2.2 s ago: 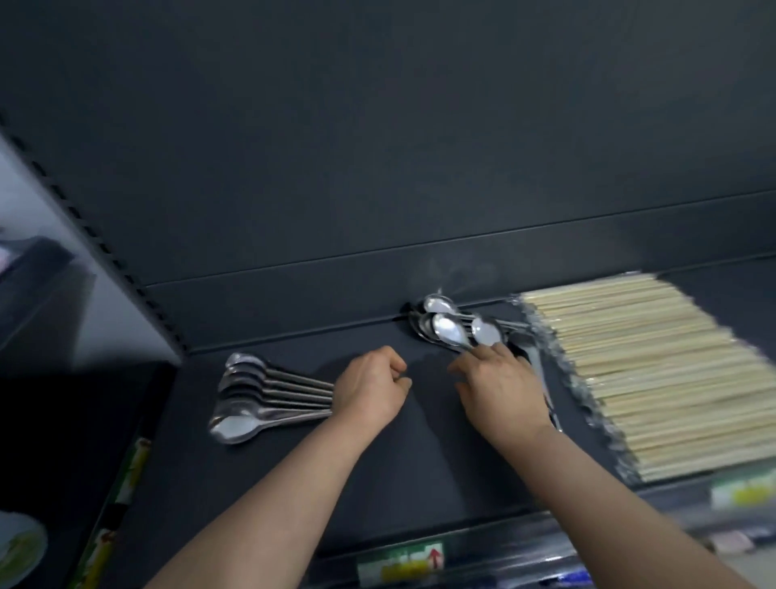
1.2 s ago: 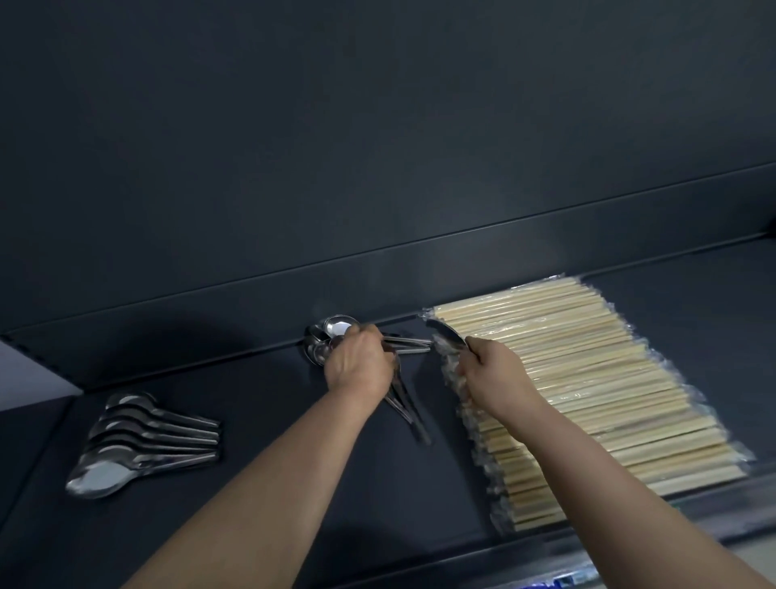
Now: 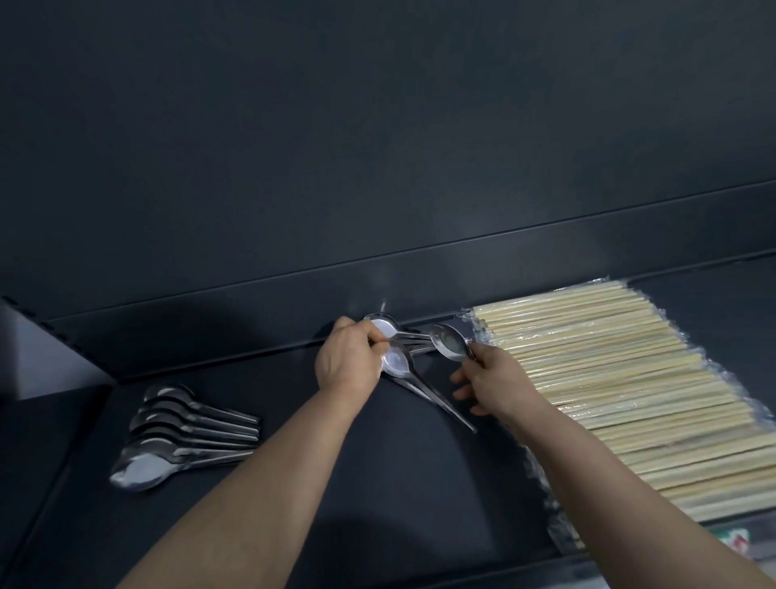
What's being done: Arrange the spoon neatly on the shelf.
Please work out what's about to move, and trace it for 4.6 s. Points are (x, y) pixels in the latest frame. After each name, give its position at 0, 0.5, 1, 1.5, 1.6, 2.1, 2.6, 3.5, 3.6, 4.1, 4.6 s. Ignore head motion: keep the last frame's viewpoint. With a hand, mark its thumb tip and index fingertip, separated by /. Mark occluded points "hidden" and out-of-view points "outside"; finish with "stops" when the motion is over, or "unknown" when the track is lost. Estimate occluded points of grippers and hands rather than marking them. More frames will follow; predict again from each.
steel spoon: (457, 349) (400, 363) (236, 432) (172, 475) (178, 474) (161, 481) (161, 481) (161, 481) (161, 481) (161, 481) hidden
steel spoon: (410, 375) (387, 365) hidden hidden hidden hidden hidden hidden hidden hidden hidden
steel spoon: hidden (417, 344) (417, 344) (417, 344) (417, 344) (417, 344) (397, 352) (398, 328) (392, 333) (281, 403) (175, 485)
steel spoon: hidden hidden (306, 405) (306, 405) (306, 405) (306, 405) (306, 405) (374, 358) (375, 356) hidden hidden
left hand: (383, 337)/(382, 335) (359, 330)/(356, 336) (192, 424)/(194, 433) (119, 467)/(103, 460) (125, 456)/(118, 448) (304, 390)/(303, 383) (368, 335)/(360, 349) (338, 348)/(339, 366) (344, 345)/(343, 352) (243, 404)/(240, 411) (117, 493)/(106, 496)
right hand: (464, 356)/(452, 354) (400, 356)/(388, 377) (261, 442)/(259, 433) (214, 463)/(196, 454) (217, 463)/(200, 452) (343, 419)/(340, 406) (428, 346)/(423, 332) (415, 350)/(412, 348) (404, 348)/(398, 353) (289, 421)/(291, 433) (198, 491)/(190, 482)

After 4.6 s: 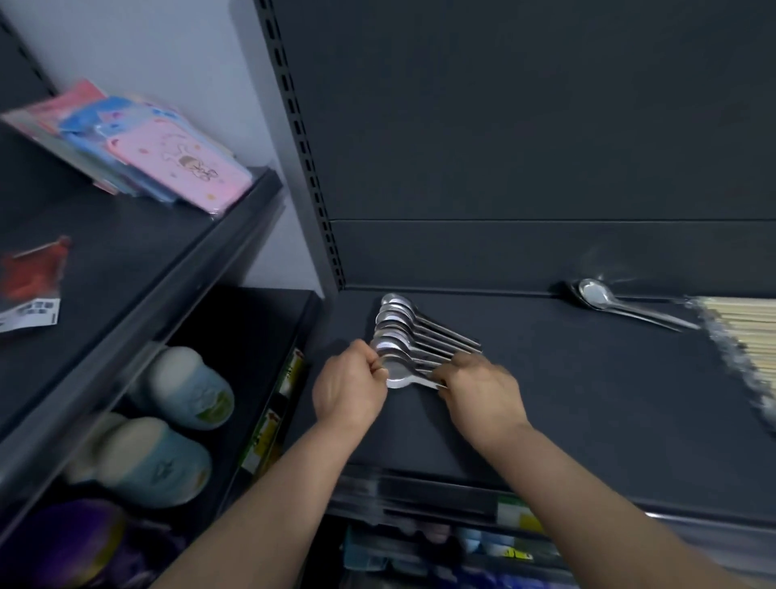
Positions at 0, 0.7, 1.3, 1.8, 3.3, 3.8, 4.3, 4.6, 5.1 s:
row of nested steel spoons: (410, 334) (410, 334) (410, 334) (410, 334) (398, 332) (425, 341) (488, 352) (498, 358) (513, 382)
small bunch of steel spoons: (610, 300) (610, 300) (605, 299) (590, 295) hidden hidden hidden hidden hidden
left hand: (380, 363)/(375, 363) (528, 331)/(523, 323) (601, 288)/(580, 303) (570, 288)/(575, 289) (388, 354)/(363, 312) (421, 360)/(413, 316) (484, 361)/(478, 308) (480, 354)/(481, 318) (493, 383)/(493, 339)
right hand: (446, 380)/(433, 373) (590, 355)/(577, 348) (638, 340)/(639, 306) (617, 317)/(610, 327) (404, 365)/(424, 298) (436, 355)/(440, 322) (503, 369)/(504, 345) (522, 368)/(527, 330) (545, 396)/(534, 357)

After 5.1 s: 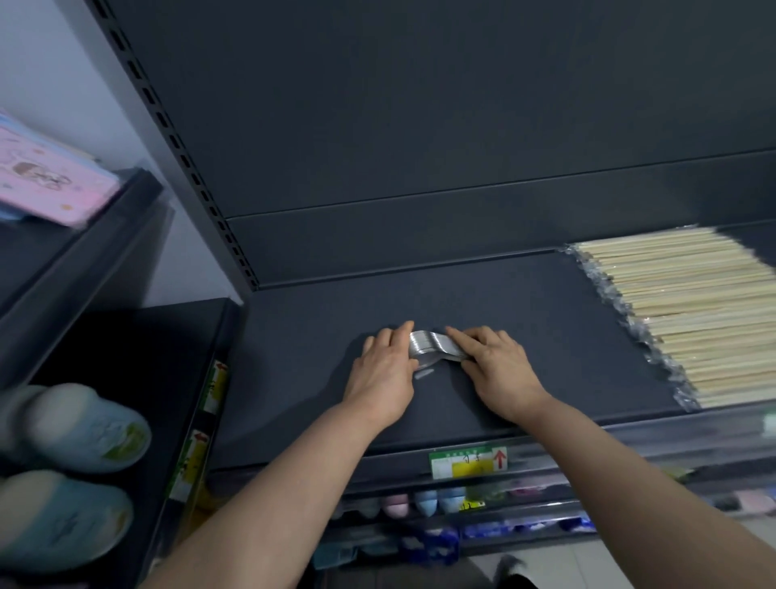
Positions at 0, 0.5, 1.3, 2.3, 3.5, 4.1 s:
row of nested steel spoons: (433, 347) (446, 347) (440, 328) (435, 325) (437, 330) (435, 334)
left hand: (413, 352)/(408, 311) (407, 374)/(421, 308) (422, 345)/(411, 291) (435, 343)/(403, 291) (440, 346)/(404, 296) (442, 361)/(402, 307)
right hand: (461, 353)/(447, 320) (484, 359)/(456, 315) (453, 343)/(459, 298) (451, 347)/(453, 300) (464, 361)/(455, 305) (469, 368)/(453, 311)

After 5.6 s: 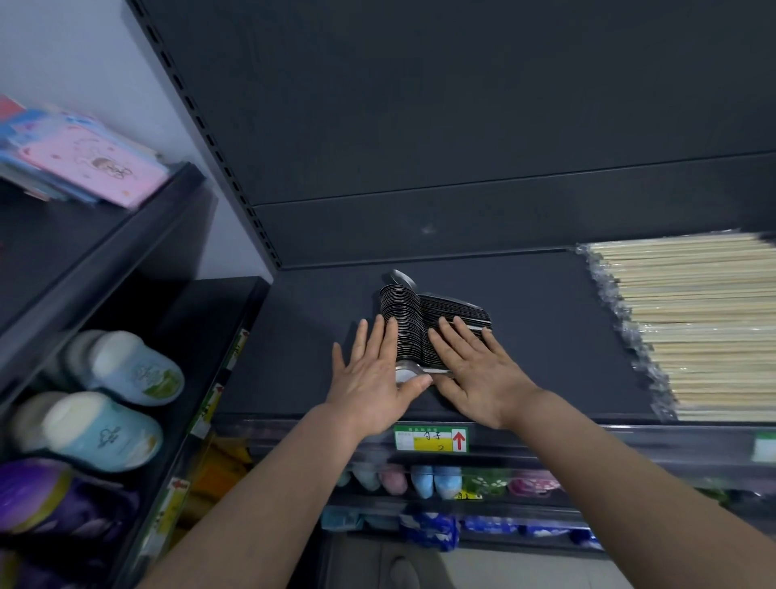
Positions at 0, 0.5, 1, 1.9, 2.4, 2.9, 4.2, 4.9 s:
row of nested steel spoons: (418, 328) (417, 334) (418, 339) (422, 346) (421, 351) (416, 350) stops
left hand: (428, 372)/(392, 315) (431, 384)/(390, 321) (435, 393)/(389, 327) (376, 272)/(370, 273) (395, 275)/(400, 270) (385, 279)/(396, 282) (376, 295)/(390, 287) (380, 290)/(391, 282)
right hand: (437, 373)/(431, 325) (435, 381)/(430, 331) (437, 387)/(433, 336) (434, 315)/(436, 283) (427, 299)/(431, 272) (419, 296)/(422, 278) (410, 311)/(416, 287) (413, 312)/(419, 288)

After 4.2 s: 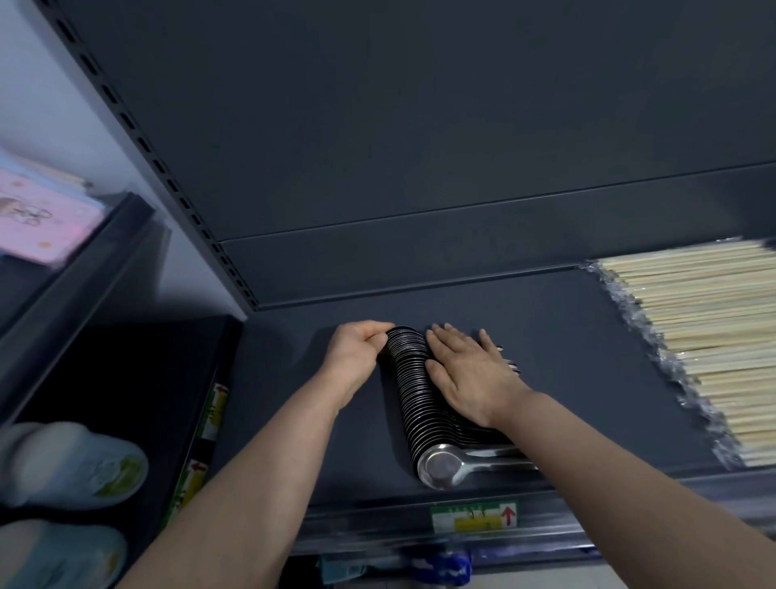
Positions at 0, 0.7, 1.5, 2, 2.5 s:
row of nested steel spoons: (433, 406) (433, 405) (434, 404) (440, 403) (476, 413)
left hand: (380, 337)/(395, 325) (385, 331)/(395, 319) (384, 329)/(390, 317) (390, 336)/(387, 320) (441, 374)/(432, 346)
right hand: (428, 358)/(427, 326) (433, 361)/(432, 328) (441, 364)/(441, 329) (459, 368)/(450, 333) (525, 410)/(510, 363)

